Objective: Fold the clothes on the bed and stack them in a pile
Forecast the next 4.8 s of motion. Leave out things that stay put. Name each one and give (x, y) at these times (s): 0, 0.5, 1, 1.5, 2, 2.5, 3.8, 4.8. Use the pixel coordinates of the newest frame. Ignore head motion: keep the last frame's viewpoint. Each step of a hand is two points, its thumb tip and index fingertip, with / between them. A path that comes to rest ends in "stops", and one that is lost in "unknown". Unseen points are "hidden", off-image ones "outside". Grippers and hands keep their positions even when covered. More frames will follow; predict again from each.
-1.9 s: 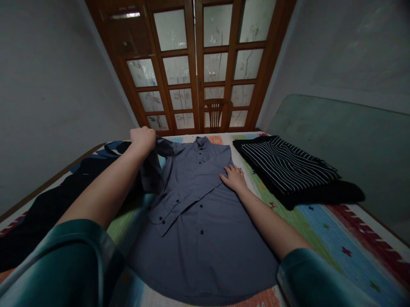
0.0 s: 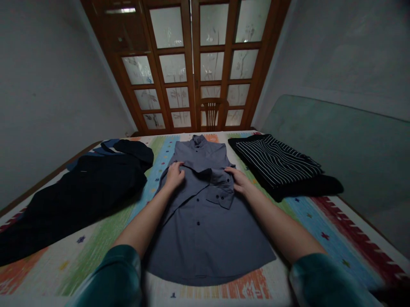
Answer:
gray-blue button-up shirt: (199, 199) (199, 198) (199, 199) (199, 199) (199, 199) (199, 199) (203, 215) (205, 217)
left hand: (183, 170)/(185, 164) (173, 164)/(176, 164) (161, 163)/(161, 162) (184, 163)/(180, 158) (191, 168)/(183, 161) (193, 169)/(187, 164) (197, 175)/(191, 167) (191, 161)/(189, 160)
right hand: (222, 171)/(221, 170) (223, 180)/(218, 173) (222, 185)/(219, 174) (227, 196)/(219, 186) (231, 203)/(225, 198) (209, 175)/(211, 167) (206, 174)/(210, 167) (210, 160)/(209, 159)

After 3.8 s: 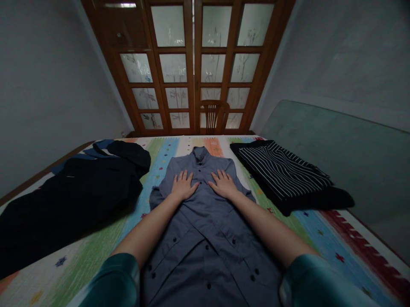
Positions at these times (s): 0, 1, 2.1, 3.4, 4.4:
left hand: (198, 184)/(191, 174) (192, 167)/(190, 166) (199, 169)/(189, 158) unknown
right hand: (208, 183)/(212, 174) (211, 167)/(211, 166) (209, 172)/(215, 159) (216, 163)/(215, 163) (210, 167)/(217, 162)

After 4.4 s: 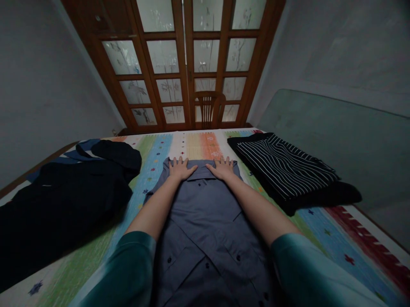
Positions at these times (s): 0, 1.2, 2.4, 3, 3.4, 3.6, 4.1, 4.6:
gray-blue button-up shirt: (204, 232) (201, 214) (199, 197) stops
left hand: (196, 166)/(187, 158) (197, 164)/(191, 155) (182, 184)/(178, 183) (165, 200)/(159, 192) (162, 201)/(158, 193) (158, 201)/(150, 194) (157, 205)/(143, 207) unknown
right hand: (206, 164)/(214, 158) (199, 175)/(205, 165) (223, 187)/(224, 178) (232, 193)/(232, 185) (234, 193)/(232, 186) (239, 192)/(237, 185) (243, 195)/(244, 194) (248, 216)/(241, 197)

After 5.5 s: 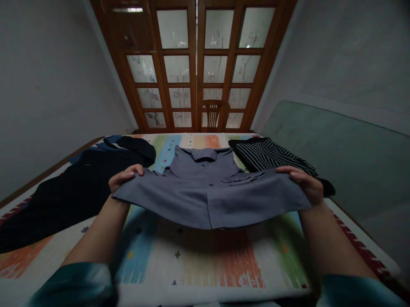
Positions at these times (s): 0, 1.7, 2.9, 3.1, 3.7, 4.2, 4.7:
gray-blue button-up shirt: (208, 186) (204, 167) (204, 170) (204, 170) (204, 170) (204, 172) (197, 172)
right hand: (284, 170)/(271, 170) (242, 161)/(244, 166) (213, 171)/(218, 163) (218, 171)/(223, 164) (227, 174)/(232, 167) (209, 177)/(213, 168) (200, 176)/(200, 167)

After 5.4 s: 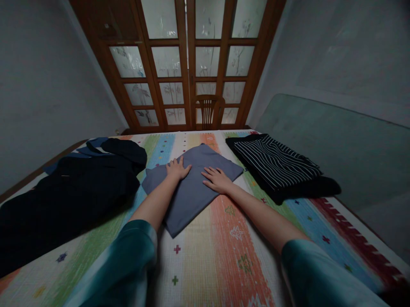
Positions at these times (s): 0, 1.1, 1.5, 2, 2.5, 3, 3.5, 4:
gray-blue button-up shirt: (194, 182) (201, 185) (201, 185) (200, 186) (202, 180) (202, 134) (202, 175) (199, 176)
left hand: (191, 165)/(181, 157) (180, 171)/(175, 168) (175, 167)/(174, 157) (178, 174)/(178, 162) (178, 173)/(180, 168) (173, 148)/(176, 143) (198, 176)/(195, 169) (194, 174)/(184, 167)
right hand: (203, 182)/(201, 173) (225, 175)/(227, 172) (228, 170)/(226, 163) (227, 176)/(224, 169) (230, 172)/(224, 169) (236, 150)/(230, 144) (211, 175)/(210, 172) (202, 172)/(206, 164)

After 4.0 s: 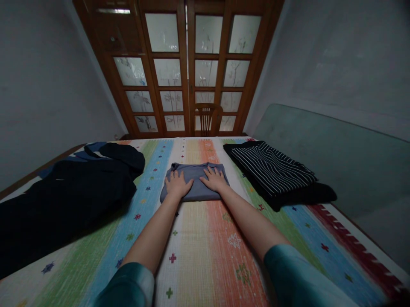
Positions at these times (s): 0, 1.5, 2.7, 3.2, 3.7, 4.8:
gray-blue button-up shirt: (197, 182) (195, 190) (265, 158) (270, 164) stops
dark navy garment: (69, 205) (69, 205) (69, 205) (69, 205) (69, 205) (45, 212)
left hand: (192, 179)/(182, 173) (177, 178)/(167, 175) (168, 176)/(166, 175) (175, 183)/(171, 179) (176, 184)/(172, 181) (138, 168)/(129, 161)
right hand: (200, 177)/(204, 170) (187, 169)/(194, 169) (263, 160)/(269, 161) (227, 166)/(225, 163) (209, 186)/(207, 182) (209, 185)/(207, 183)

